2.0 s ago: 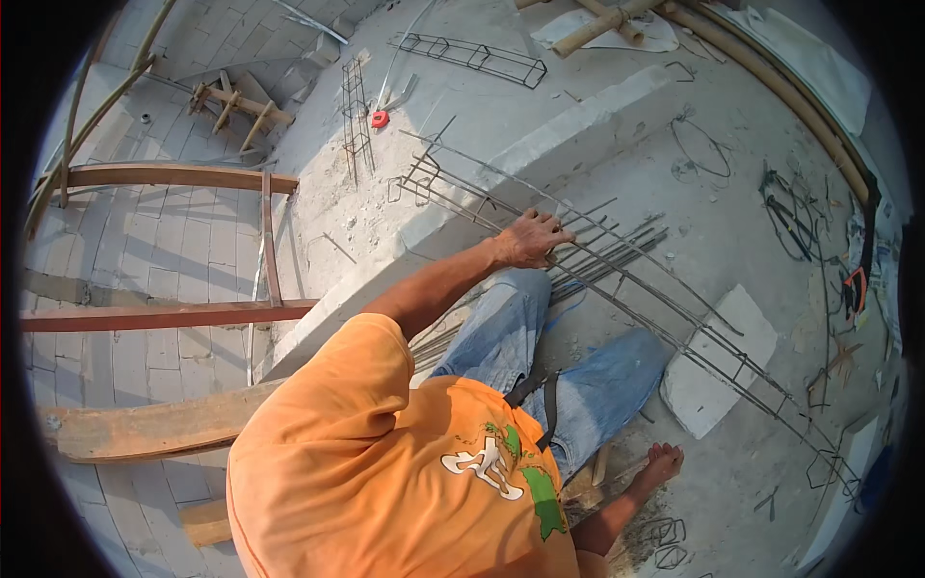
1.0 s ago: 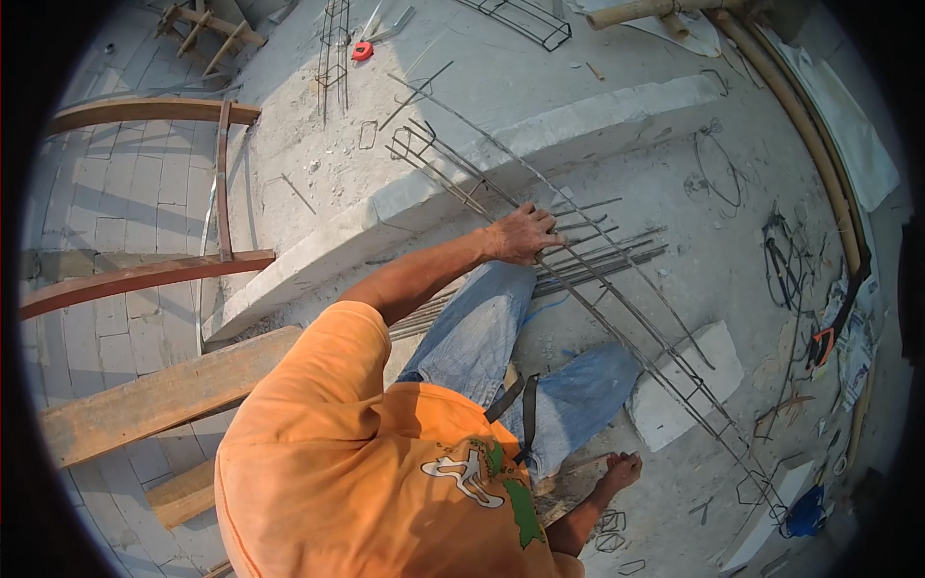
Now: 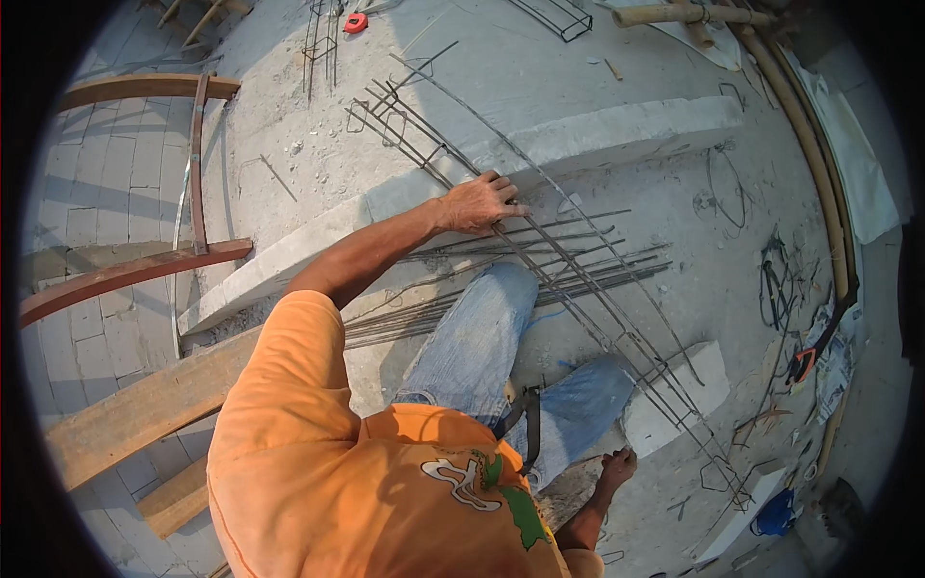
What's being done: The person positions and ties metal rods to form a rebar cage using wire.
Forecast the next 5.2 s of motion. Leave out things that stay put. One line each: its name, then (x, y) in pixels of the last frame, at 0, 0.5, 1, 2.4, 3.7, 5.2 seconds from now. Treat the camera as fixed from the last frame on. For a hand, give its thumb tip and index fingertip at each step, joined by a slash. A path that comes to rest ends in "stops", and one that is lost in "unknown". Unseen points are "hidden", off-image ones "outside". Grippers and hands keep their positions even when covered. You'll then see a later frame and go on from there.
rusty hacksaw blade: (590, 460) (596, 458) hidden (559, 459) (673, 414) (667, 412)
shorter ladder-shaped rebar frame: (506, 217) (507, 233) (537, 252) (626, 335) (623, 327) (634, 336)
left hand: (499, 223)/(529, 206) (504, 233)/(537, 218) (478, 233)/(524, 208) (646, 385)/(685, 380) (641, 380)/(679, 369) (638, 379)/(675, 372)
right hand: (628, 444)/(617, 448) (629, 435)/(623, 434) (615, 439)/(618, 437) (551, 466)/(550, 467) (655, 431)/(669, 427) (644, 423)/(673, 417)

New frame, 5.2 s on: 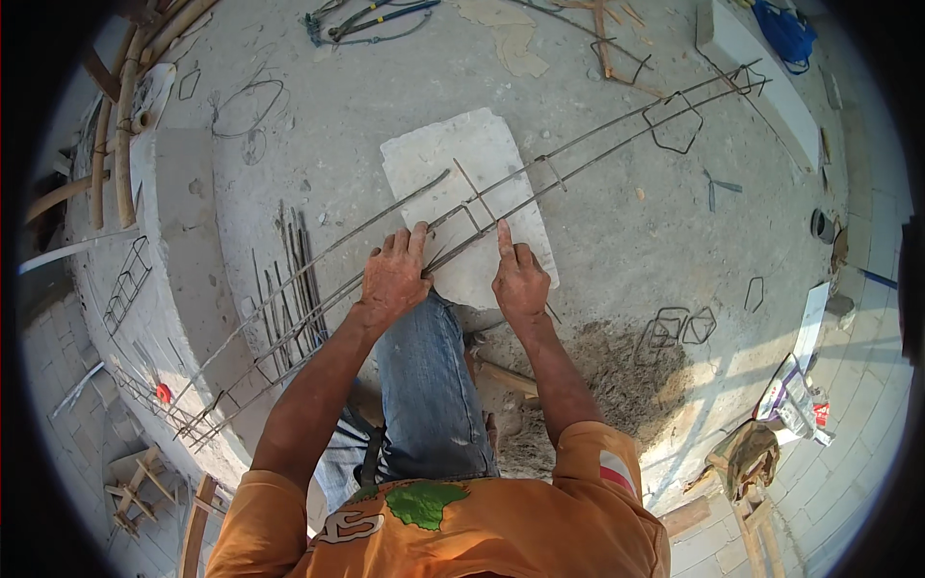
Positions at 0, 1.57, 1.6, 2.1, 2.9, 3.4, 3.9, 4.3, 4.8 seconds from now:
rusty hacksaw blade: (499, 224) (505, 233) (508, 234) (499, 216) (506, 232) (549, 196) (577, 270) (590, 290) (564, 331)
shorter ladder-shaped rebar frame: (330, 306) (330, 307) (331, 307) (335, 302) (331, 304) (328, 301) (183, 164) (203, 47) (289, 104)
left hand: (422, 273)/(419, 219) (424, 275)/(420, 219) (424, 275)/(420, 219) (424, 269)/(420, 215) (423, 276)/(419, 220) (424, 265)/(414, 208) (158, 198)/(117, 79) unknown
right hand: (510, 258)/(503, 220) (514, 266)/(508, 222) (518, 270)/(511, 226) (506, 249)/(500, 204) (513, 263)/(508, 221) (551, 249)/(558, 214) (570, 314)/(585, 285) (585, 330)/(601, 301) (560, 361)/(556, 351)

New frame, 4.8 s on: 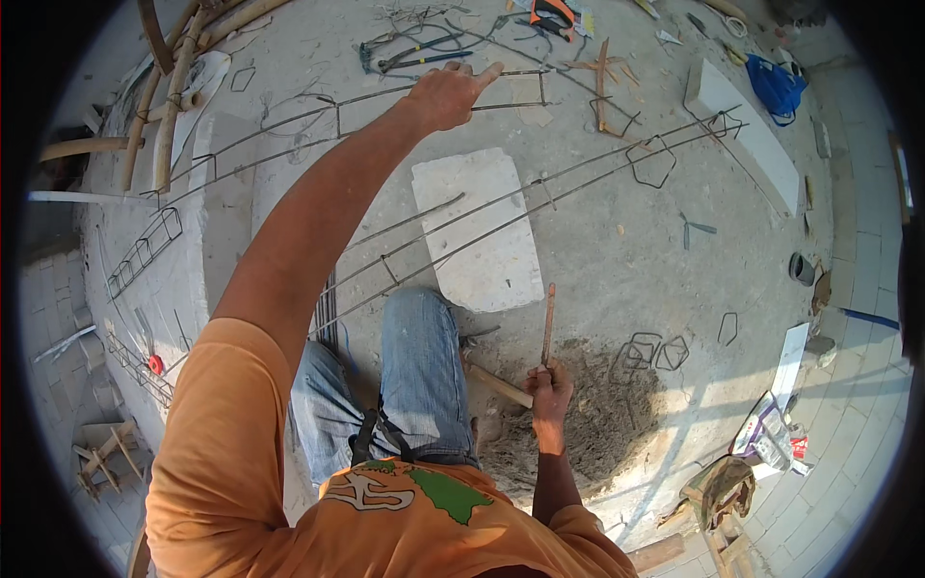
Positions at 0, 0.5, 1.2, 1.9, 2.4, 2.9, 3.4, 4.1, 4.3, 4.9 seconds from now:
rusty hacksaw blade: (546, 340) (528, 350) (572, 361) (573, 283) (497, 207) (491, 199) (486, 196) (489, 199) stops
shorter ladder-shaped rebar frame: (340, 118) (306, 139) stops
long ladder-shaped rebar frame: (412, 257) (399, 265) (403, 256) (391, 267) (411, 259) (416, 257) stops
left hand: (462, 109)/(497, 61) (436, 276)/(423, 218) (433, 273)/(418, 230) (418, 252)/(405, 225) (472, 207)/(468, 212) (481, 208)/(482, 215) stops
right hand: (541, 365)/(539, 357) (524, 360)/(520, 358) (561, 413)/(570, 392) (567, 337)/(583, 311) (519, 273)/(521, 234) (520, 263)/(517, 223) (514, 245)/(511, 209) (514, 256)/(505, 214) stops

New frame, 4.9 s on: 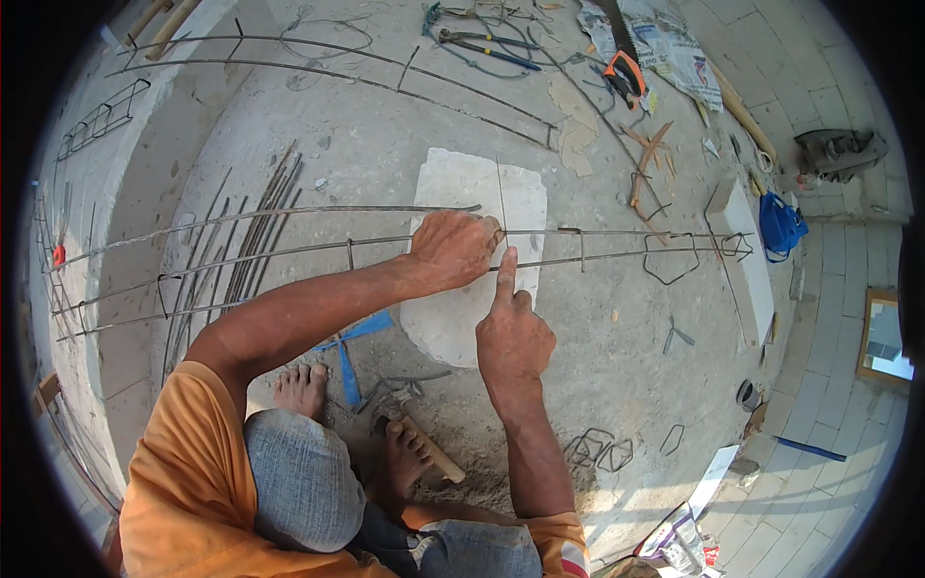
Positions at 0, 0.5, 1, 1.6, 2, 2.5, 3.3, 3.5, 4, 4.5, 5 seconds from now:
rusty hacksaw blade: (506, 231) (526, 230) (528, 251) (514, 243) (502, 234) (502, 219) (496, 231) (492, 232) (497, 208) (499, 235) (495, 225)
long ladder-shaped rebar frame: (393, 257) (394, 260) (397, 260) (394, 264) (385, 264) (396, 264) (385, 268) (383, 269) (391, 270) (395, 287) (395, 274)
left hand: (498, 234)/(487, 233) (495, 222)/(493, 225) (501, 236)/(505, 237) (501, 235)/(499, 241) (493, 233)/(486, 242) (495, 235)/(484, 249) (482, 237)/(459, 245) (478, 233)/(466, 246) (485, 241)/(475, 248) (481, 257)/(478, 262) (482, 235)/(476, 243)
right hand: (505, 310)/(519, 249) (534, 277)/(543, 251) (535, 317)/(545, 268) (514, 304)/(526, 257) (499, 311)/(513, 251) (502, 288)/(515, 230) (502, 309)/(510, 250) (501, 311)/(509, 251) (502, 278)/(508, 214) (508, 308)/(512, 245) (508, 296)/(513, 236)

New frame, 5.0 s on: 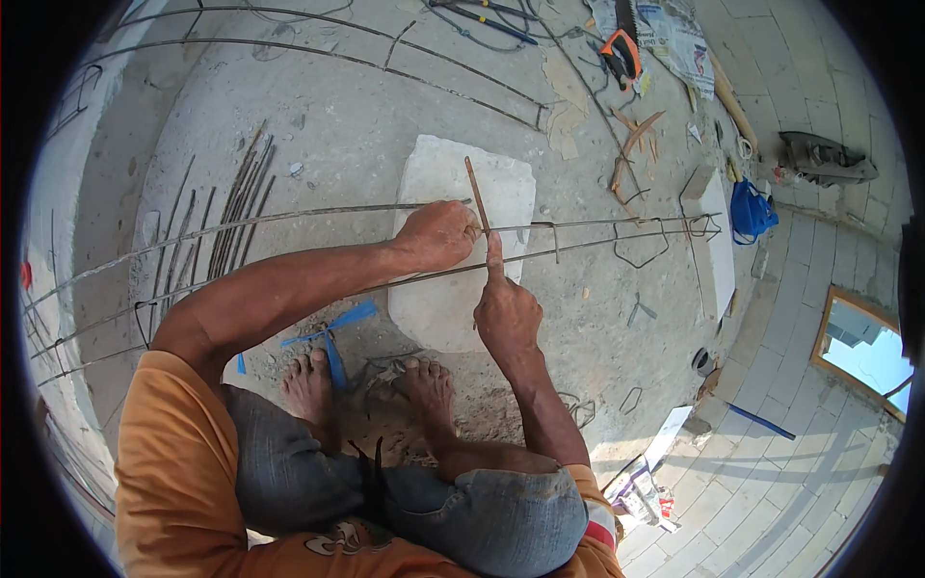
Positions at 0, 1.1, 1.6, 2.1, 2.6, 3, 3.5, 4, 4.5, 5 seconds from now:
rusty hacksaw blade: (483, 217) (499, 229) (490, 191) (491, 224) (490, 202) (493, 234) (489, 192) (493, 203) (490, 226) (486, 214)
left hand: (470, 228)/(463, 234) (466, 233)/(463, 227) (460, 234)/(462, 226) (450, 233)/(450, 226) (456, 242)/(455, 234) (452, 236)/(450, 232) (455, 248)/(457, 239) (455, 237)/(457, 229) (446, 233)/(448, 226) (456, 241)/(455, 236)
right hand: (492, 287)/(502, 231) (498, 297)/(513, 244) (495, 262)/(507, 206) (492, 293)/(504, 239) (492, 273)/(506, 216) (495, 311)/(509, 255) (498, 273)/(507, 215) (496, 283)/(507, 223) (494, 299)/(507, 244) (492, 284)/(502, 226)

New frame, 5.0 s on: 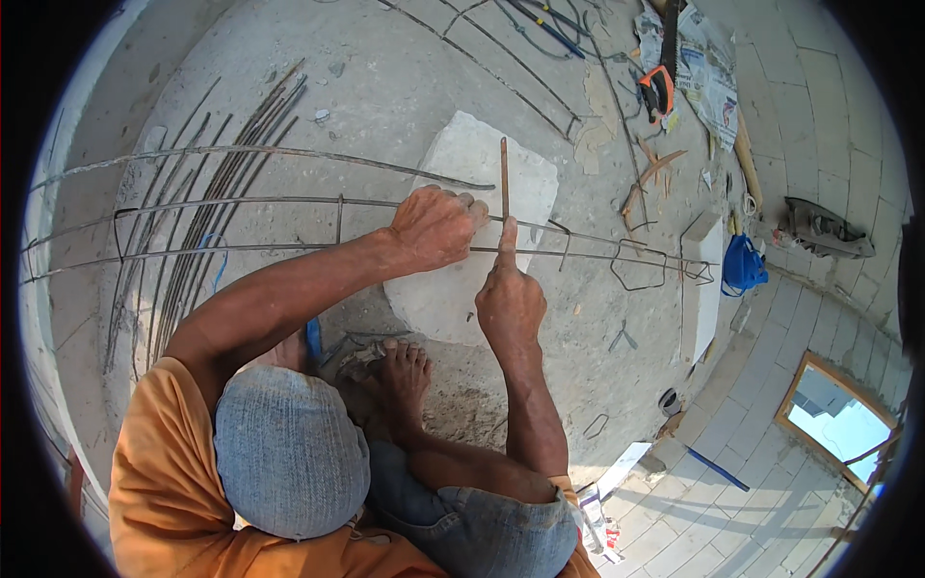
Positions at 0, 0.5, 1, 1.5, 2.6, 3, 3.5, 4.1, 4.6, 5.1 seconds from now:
rusty hacksaw blade: (506, 202) (506, 174) (512, 199) (504, 226) (496, 224) (513, 187) (507, 235) (533, 232) (522, 230) (507, 190)
long ladder-shaped rebar frame: (382, 224) (377, 219) (383, 223) (380, 226) (372, 227) (382, 234) (380, 235) (418, 234) (409, 227) (380, 228)
left hand: (470, 223)/(469, 217) (469, 222)/(471, 217) (465, 223)/(469, 213) (464, 221)/(468, 216) (454, 218)/(458, 215) (475, 228)/(476, 225) (467, 215)/(469, 212) (490, 243)/(487, 234) (480, 235)/(476, 227) (465, 224)/(469, 217)
right hand: (496, 274)/(521, 217) (501, 268)/(525, 209) (499, 266)/(521, 209) (496, 275)/(519, 219) (484, 293)/(508, 241) (503, 257)/(525, 204) (488, 289)/(514, 238) (521, 289)/(539, 244) (512, 290)/(526, 244) (498, 265)/(521, 211)

